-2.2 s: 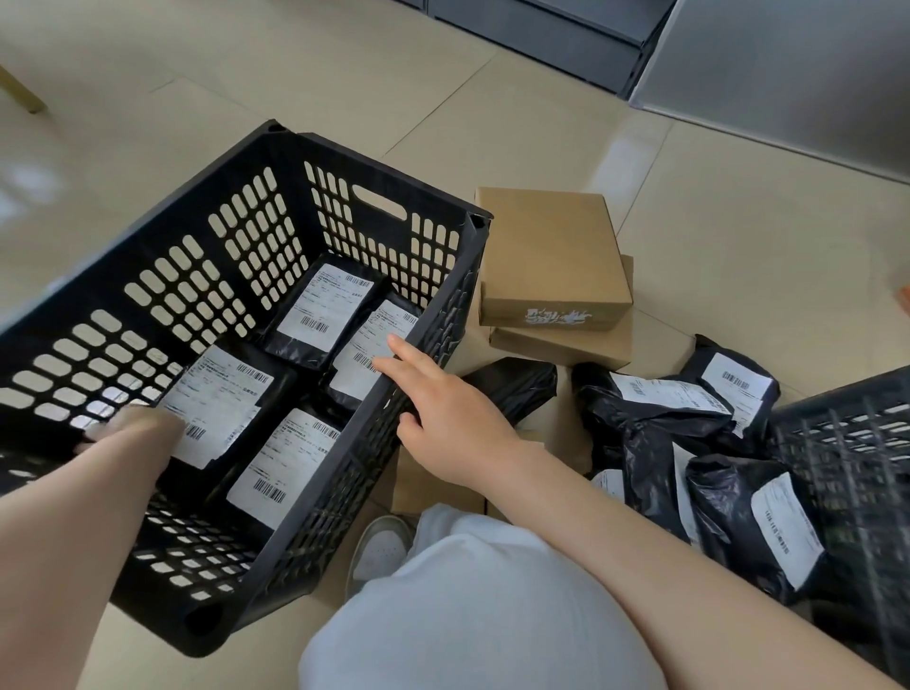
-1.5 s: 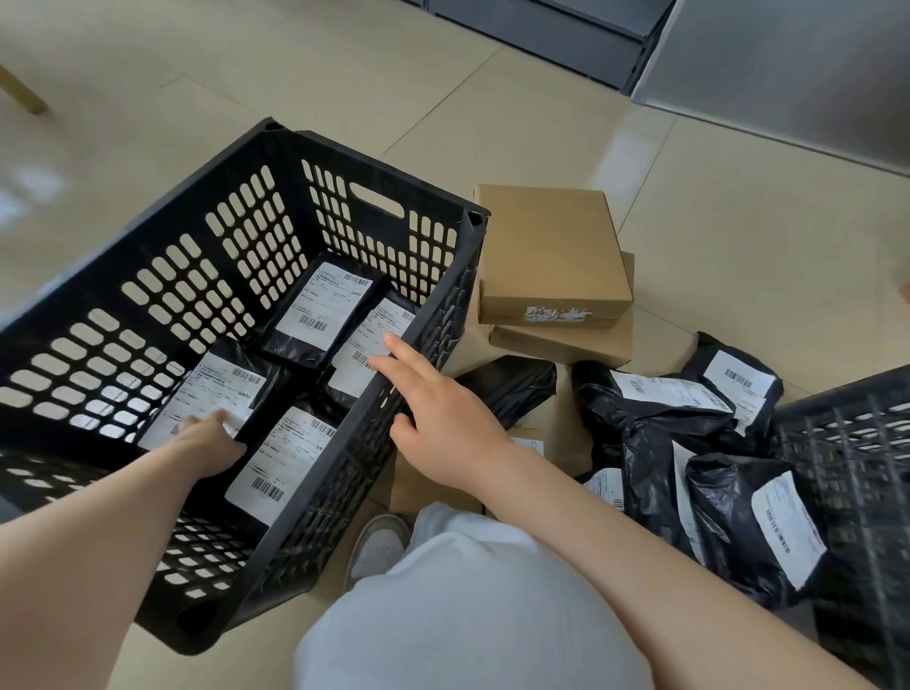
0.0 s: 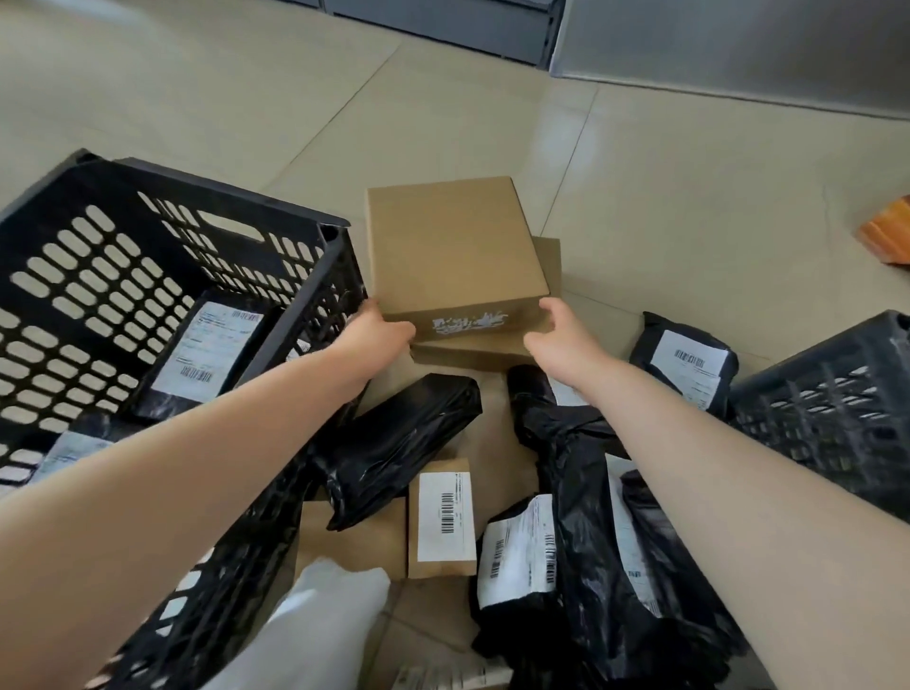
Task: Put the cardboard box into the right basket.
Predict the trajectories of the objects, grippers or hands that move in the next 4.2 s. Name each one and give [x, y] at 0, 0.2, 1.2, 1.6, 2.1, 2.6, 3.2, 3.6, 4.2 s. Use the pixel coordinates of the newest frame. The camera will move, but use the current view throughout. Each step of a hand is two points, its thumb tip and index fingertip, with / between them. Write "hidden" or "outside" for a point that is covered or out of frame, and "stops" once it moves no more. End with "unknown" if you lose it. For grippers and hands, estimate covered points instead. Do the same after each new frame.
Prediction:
cardboard box with torn sticker: [455, 256] [455, 254] [520, 282] [560, 256] [632, 229] [642, 243] [622, 280] [575, 315] [505, 514]
left hand: [407, 327]/[386, 300] [404, 316]/[380, 302] [430, 289]/[399, 288] [413, 199]/[375, 216] [366, 129]/[352, 181] [372, 67]/[391, 145] [484, 199]/[405, 120] [440, 136]/[393, 145] [565, 362]/[543, 230]
right hand: [531, 333]/[540, 296] [540, 305]/[559, 269] [611, 320]/[613, 323] [715, 234]/[721, 252] outside outside/[893, 81] [866, 187]/[848, 183] [826, 190]/[792, 193] [656, 418]/[655, 218]

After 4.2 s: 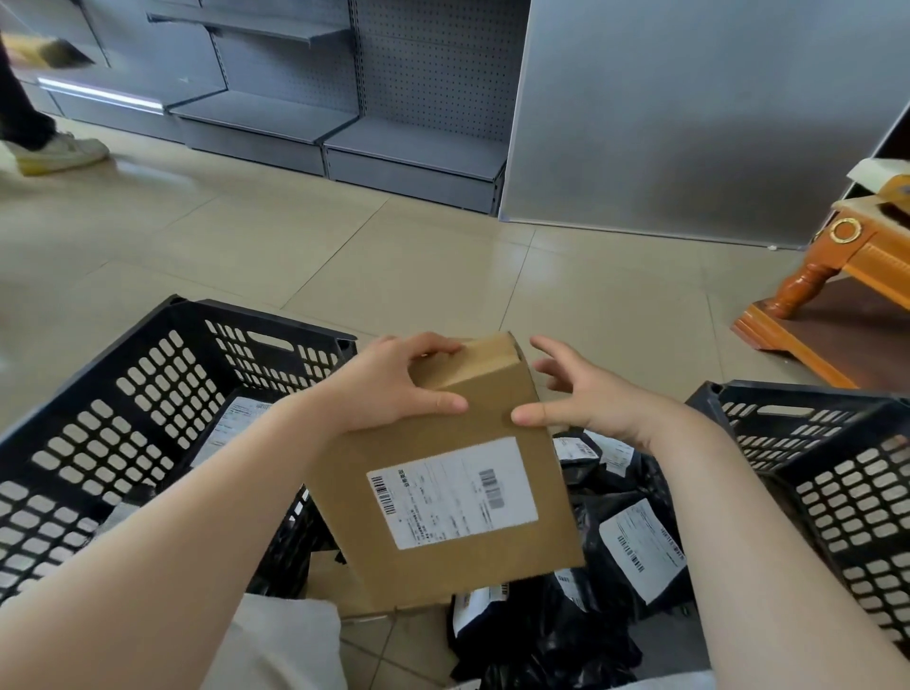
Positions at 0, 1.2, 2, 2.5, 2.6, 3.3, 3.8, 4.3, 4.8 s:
cardboard box with torn sticker: [448, 477] [511, 327] [582, 314] [875, 410] outside [853, 558] [817, 569] [790, 578] [786, 576]
left hand: [470, 404]/[465, 346] [418, 336]/[370, 345] [526, 315]/[495, 333] [767, 447]/[703, 408] [807, 475]/[743, 429] [814, 556]/[766, 519] [801, 620]/[758, 565] [800, 630]/[753, 572] [811, 631]/[765, 571]
right hand: [504, 422]/[522, 337] [590, 322]/[591, 338] [610, 333]/[605, 351] [893, 449]/[881, 463] outside [855, 584]/[857, 616] [821, 598]/[817, 624] [795, 629]/[780, 642] [788, 666]/[776, 669]

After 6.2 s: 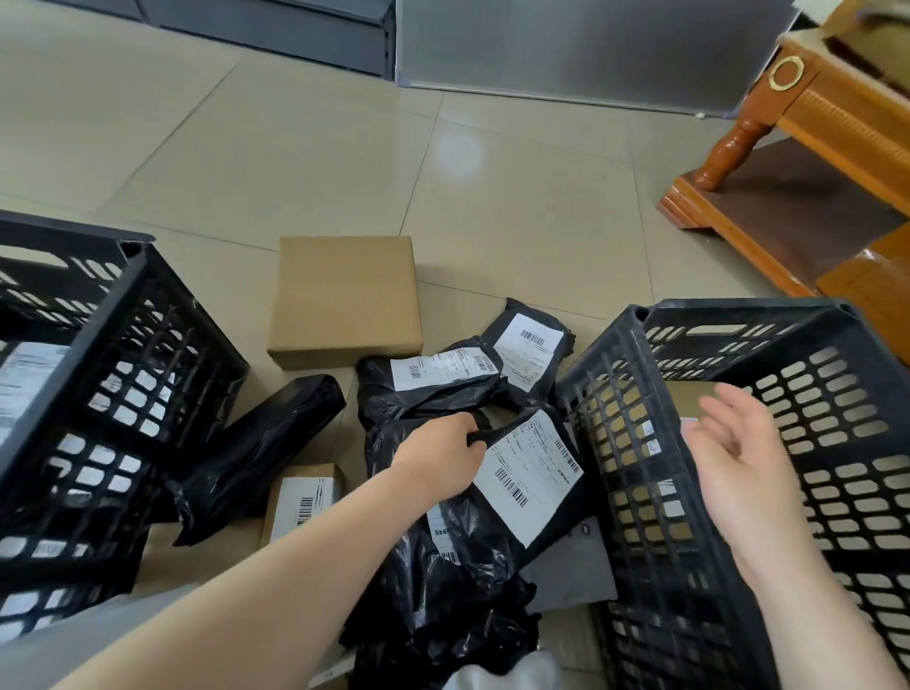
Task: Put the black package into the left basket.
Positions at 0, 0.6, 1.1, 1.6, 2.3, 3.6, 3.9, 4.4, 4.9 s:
black package with white label: [519, 477] [487, 446] [485, 426] [433, 281] [7, 264] [66, 404] [69, 400] [28, 410] [28, 410]
left hand: [478, 436]/[474, 445] [447, 433]/[448, 438] [446, 413]/[416, 426] [414, 299]/[419, 305] outside/[6, 288] [44, 433]/[49, 432] [63, 426]/[17, 420] outside/[26, 360] [75, 262]/[42, 229]
right hand: [684, 419]/[712, 372] [526, 447]/[565, 436] [509, 440]/[515, 432] [477, 301]/[477, 294] [118, 327]/[111, 311] [70, 470]/[19, 392] [76, 469]/[14, 392] [44, 477]/[10, 395] [184, 334]/[197, 271]

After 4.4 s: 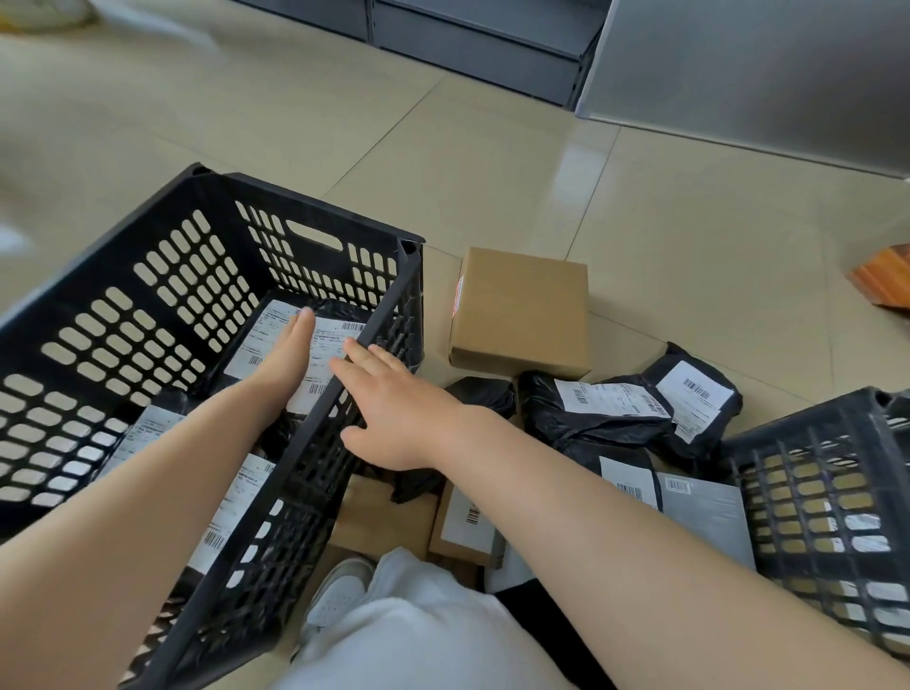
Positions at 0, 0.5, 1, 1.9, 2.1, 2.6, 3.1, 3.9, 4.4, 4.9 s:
long black package with white label: [476, 398] [476, 398] [471, 429] [482, 422] [496, 395] [525, 362] [529, 334] [362, 248] [203, 284] [249, 331]
left hand: [313, 300]/[306, 319] [410, 258]/[377, 225] [466, 450]/[456, 410] [420, 393]/[417, 400] [423, 375]/[423, 383] [427, 366]/[441, 366] [424, 341]/[456, 347] [289, 301]/[296, 286] [157, 322]/[153, 310] [195, 354]/[190, 348]
right hand: [353, 421]/[334, 350] [473, 330]/[478, 278] [589, 391]/[600, 356] [578, 398]/[585, 368] [574, 391]/[580, 361] [555, 364]/[552, 373] [562, 329]/[552, 331] [441, 256]/[430, 273] [382, 370]/[346, 327] [387, 366]/[345, 329]

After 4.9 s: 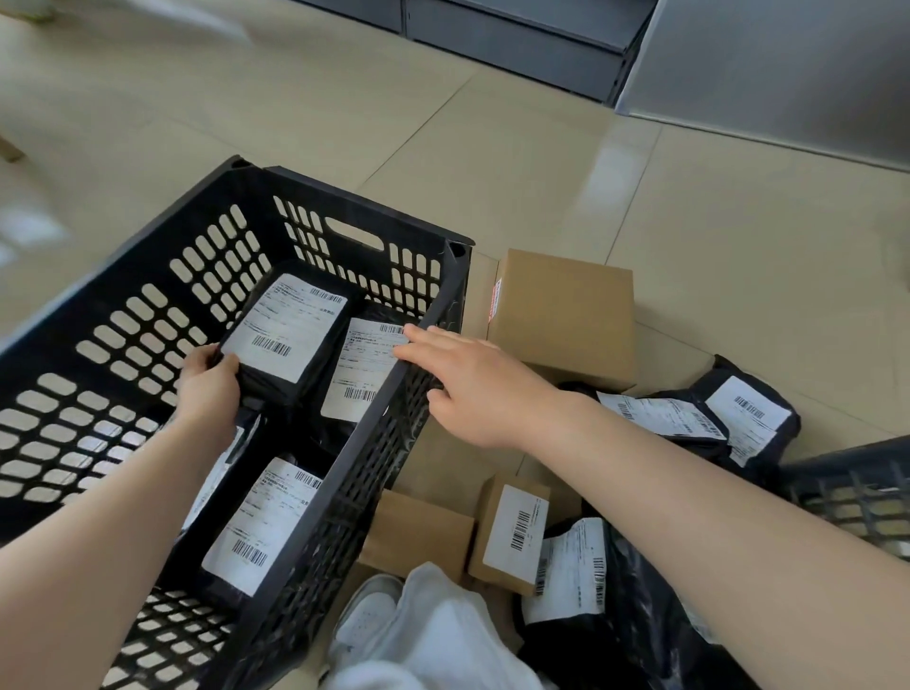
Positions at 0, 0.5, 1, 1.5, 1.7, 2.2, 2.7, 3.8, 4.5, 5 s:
long black package with white label: [287, 334] [299, 345] [307, 336] stops
wrinkled black package with white label: [668, 605] [668, 605] [668, 605] [683, 588] [686, 593] [706, 594] [672, 543] [612, 354] [641, 289] [540, 294]
left hand: [229, 355]/[223, 349] [271, 373]/[226, 355] [346, 305]/[322, 248] [543, 314]/[546, 248] [576, 362]/[576, 302] [560, 434]/[556, 389] [650, 444]/[603, 419] [556, 352]/[563, 350] [516, 286]/[518, 298] [446, 236]/[436, 214]
right hand: [438, 379]/[393, 338] [437, 390]/[394, 340] [496, 410]/[480, 354] [618, 488]/[618, 451] [650, 495]/[631, 465] [648, 474]/[654, 483] [680, 412]/[683, 414] [677, 320]/[662, 346] [625, 316]/[629, 303] [621, 319]/[649, 307]

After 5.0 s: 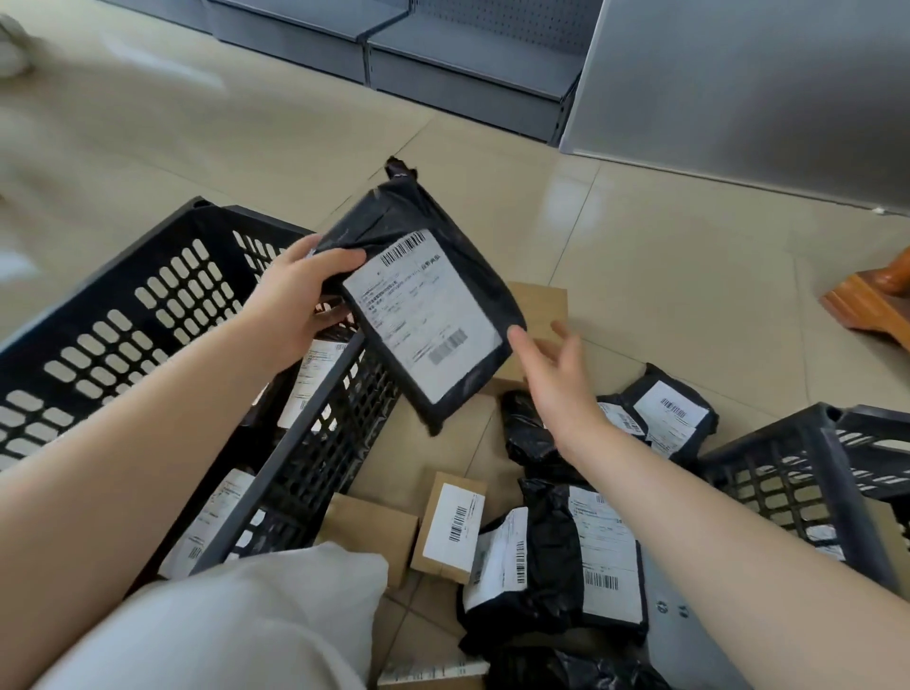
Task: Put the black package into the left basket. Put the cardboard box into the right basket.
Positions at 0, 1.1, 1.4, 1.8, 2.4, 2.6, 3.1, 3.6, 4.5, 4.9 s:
wrinkled black package with white label: [419, 302] [180, 389] [168, 481] [200, 519] [223, 514] [230, 517] [214, 515] [214, 515] hidden hidden
plain cardboard box: [529, 327] [529, 327] [529, 327] [529, 327] [529, 327] [529, 327] [529, 327] [529, 327] [507, 333] [503, 334]
left hand: [361, 260]/[355, 243] [175, 371]/[188, 349] [169, 468]/[179, 425] [208, 514]/[209, 473] [256, 499]/[229, 467] [255, 502]/[220, 468] [238, 420]/[214, 411] [370, 268]/[352, 234] [458, 362]/[443, 350] [447, 370]/[444, 371]
right hand: [507, 324]/[544, 316] [288, 407]/[306, 371] [290, 417]/[313, 369] [294, 418]/[314, 368] [294, 420]/[314, 369] [294, 420]/[312, 370] [317, 393]/[338, 357] [519, 319]/[536, 293] [559, 392]/[581, 378] [533, 372]/[557, 379]

